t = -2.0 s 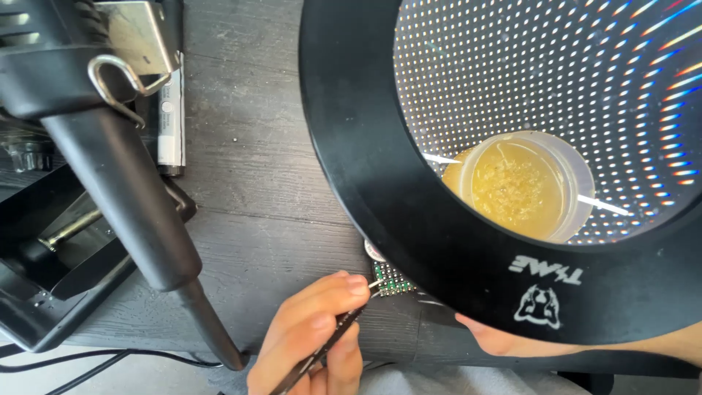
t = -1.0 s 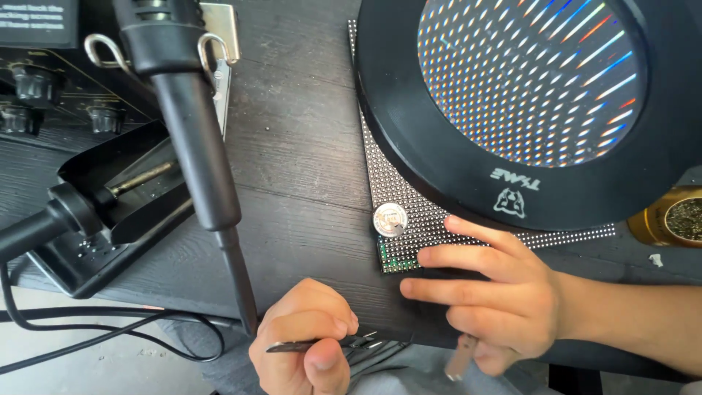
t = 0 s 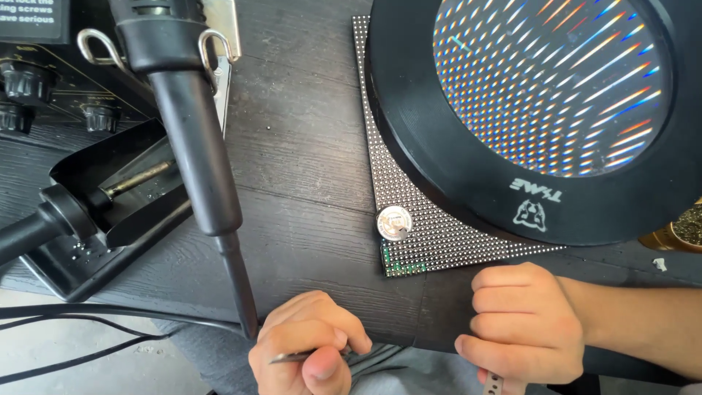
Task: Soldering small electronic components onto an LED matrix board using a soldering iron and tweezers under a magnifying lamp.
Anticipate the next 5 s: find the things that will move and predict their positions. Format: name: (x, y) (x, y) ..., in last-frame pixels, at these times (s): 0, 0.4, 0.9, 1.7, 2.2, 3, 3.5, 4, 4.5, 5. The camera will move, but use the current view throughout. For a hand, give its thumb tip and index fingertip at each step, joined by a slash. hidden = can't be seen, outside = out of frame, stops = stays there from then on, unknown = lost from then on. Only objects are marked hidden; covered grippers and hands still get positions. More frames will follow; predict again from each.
black curved tweezers: (313, 354) (315, 332) (331, 321) (341, 324) (342, 318) (319, 252) (313, 249) stops
silver curved tweezers: (493, 382) (493, 366) (497, 355) (510, 351) (501, 348) (460, 367) (427, 374) (416, 356) (318, 298) (349, 295)
left hand: (321, 358)/(337, 338) (329, 317)/(329, 305) (352, 298)/(347, 292) (355, 285)/(360, 286) (319, 298)/(318, 285) (258, 272)/(280, 263) (406, 394)/outside (359, 374)/(378, 375) (329, 312)/(315, 306) (339, 304)/(350, 304)
right hand: (487, 378)/(462, 344) (493, 360)/(467, 335) (495, 351)/(472, 325) (508, 352)/(482, 327) (483, 353)/(459, 319) (453, 327)/(438, 331) (439, 371)/(426, 338) (429, 343)/(423, 317) (403, 304)/(407, 262) (396, 283)/(401, 250)

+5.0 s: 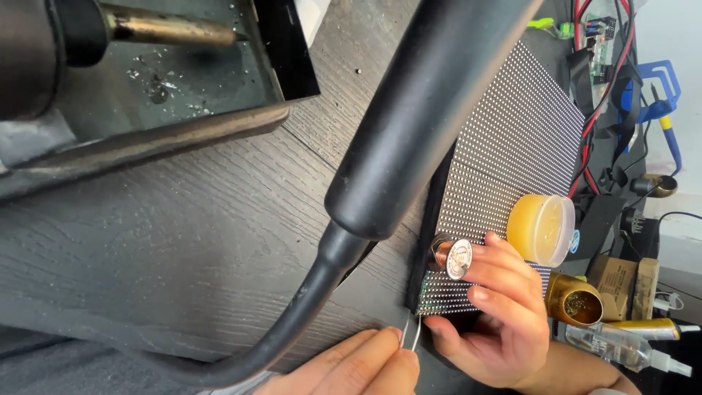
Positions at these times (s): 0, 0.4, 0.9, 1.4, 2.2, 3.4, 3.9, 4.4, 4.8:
silver curved tweezers: (409, 340) (410, 335) (414, 334) (416, 331) (416, 331) (418, 328) stops
left hand: (391, 351)/(408, 353) (397, 337)/(409, 345) (406, 341)/(415, 343) (412, 340)/(419, 343) (407, 335)/(416, 342) (408, 338)/(421, 340) (425, 365)/(420, 335) (424, 369)/(416, 334) (431, 385)/(416, 333)

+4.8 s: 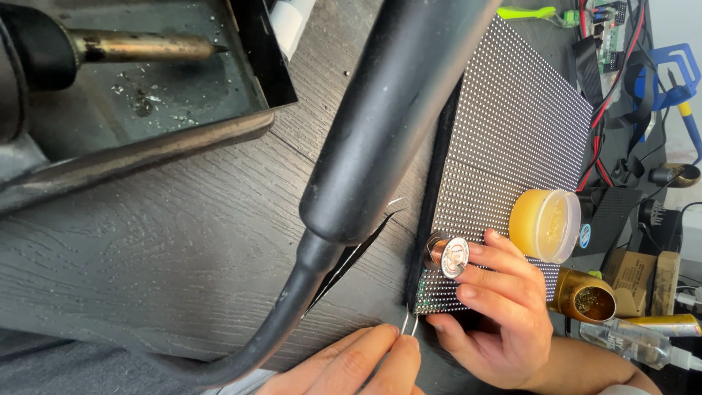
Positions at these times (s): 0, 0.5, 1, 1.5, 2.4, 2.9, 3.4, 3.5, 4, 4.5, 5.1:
left hand: (419, 392)/(408, 338) (417, 380)/(411, 337) (400, 370)/(408, 338) (397, 367)/(406, 336) (390, 361)/(408, 338) (405, 374)/(412, 340) (418, 392)/(412, 343) (404, 377)/(412, 343) (381, 363)/(411, 342) (384, 362)/(410, 338) (387, 368)/(410, 341)

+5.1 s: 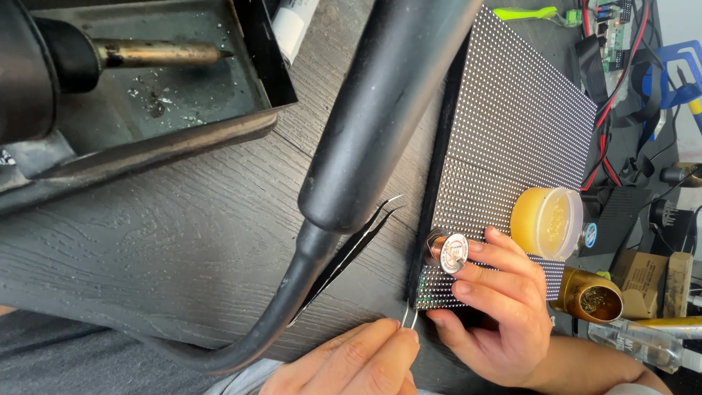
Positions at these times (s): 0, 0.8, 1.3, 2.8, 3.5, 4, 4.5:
silver curved tweezers: (407, 324) (405, 324) (422, 349) (427, 345) (452, 356) (458, 386) outside
left hand: (386, 354)/(409, 330) (379, 349)/(409, 331) (397, 376)/(421, 354) (391, 358)/(434, 353) (443, 385)/outside outside outside
right hand: (436, 312)/(463, 290) (436, 314)/(461, 290) (444, 338)/(469, 299) (446, 321)/(470, 296) (457, 327)/(479, 303) (472, 335)/(494, 306) outside/(546, 387)

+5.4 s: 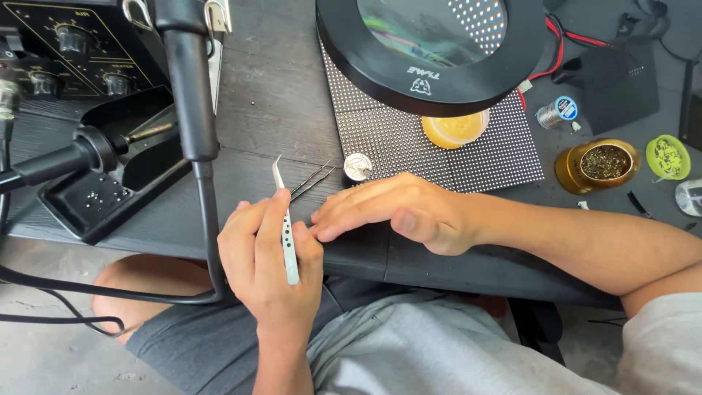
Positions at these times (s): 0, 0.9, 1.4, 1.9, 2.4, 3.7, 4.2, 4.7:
silver curved tweezers: (285, 223) (285, 208) (285, 174) (289, 162) (284, 161) (329, 247) (384, 233) (402, 238)
small plastic tub of yellow flux: (454, 127) (454, 127) (454, 127) (454, 127) (454, 127) (429, 179) (431, 186) (432, 189)
left hand: (290, 222)/(281, 198) (291, 205)/(288, 183) (294, 200)/(294, 171) (298, 194)/(294, 163) (281, 194)/(279, 175) (305, 268)/(290, 242) (399, 239)/(396, 222) (405, 229)/(411, 222)
right hand: (398, 216)/(325, 237) (394, 208)/(326, 237) (399, 210)/(330, 235) (411, 208)/(344, 222) (429, 245)/(474, 234) (423, 203)/(442, 135) (426, 211)/(456, 143) (425, 213)/(447, 151)

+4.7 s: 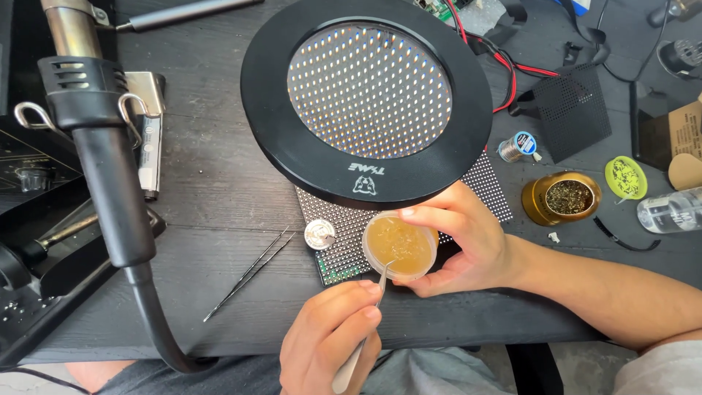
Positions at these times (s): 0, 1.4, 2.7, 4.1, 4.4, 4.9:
silver curved tweezers: (365, 329) (275, 358) (265, 340) (267, 319) (270, 314) (273, 311)
small plastic tub of yellow flux: (399, 246) (406, 206) (370, 184) stops
left hand: (369, 315)/(374, 311) (287, 351)/(274, 355) (261, 318)/(269, 322) (264, 316)/(275, 317) (270, 316)/(277, 315) (270, 317)/(278, 316)
right hand: (393, 278)/(408, 215) (406, 223)/(410, 169) (312, 296)/(295, 277) (336, 290)/(340, 267) (338, 287)/(343, 268) (334, 294)/(325, 268)

